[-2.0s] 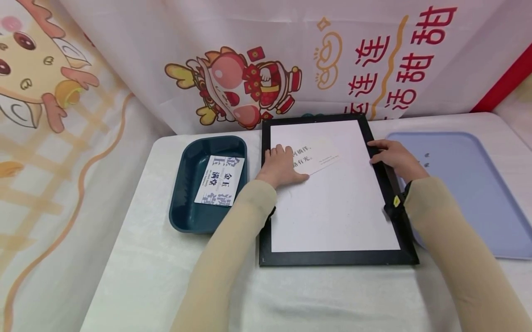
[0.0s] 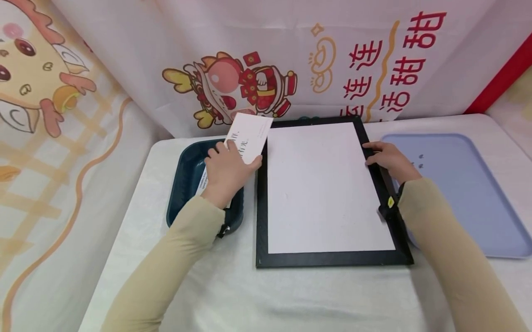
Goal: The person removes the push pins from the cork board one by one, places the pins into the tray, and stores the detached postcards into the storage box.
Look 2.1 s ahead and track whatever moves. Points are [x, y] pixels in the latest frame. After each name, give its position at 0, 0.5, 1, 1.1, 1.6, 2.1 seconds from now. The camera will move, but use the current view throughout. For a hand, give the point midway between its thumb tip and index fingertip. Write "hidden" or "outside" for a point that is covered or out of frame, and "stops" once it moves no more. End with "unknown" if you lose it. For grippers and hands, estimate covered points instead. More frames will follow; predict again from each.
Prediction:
white postcard with black calligraphy: [245, 139] [218, 156] [211, 173] [211, 176] [215, 182] hidden
left hand: [241, 151] [214, 165] [204, 183] [204, 185] [207, 193] unknown

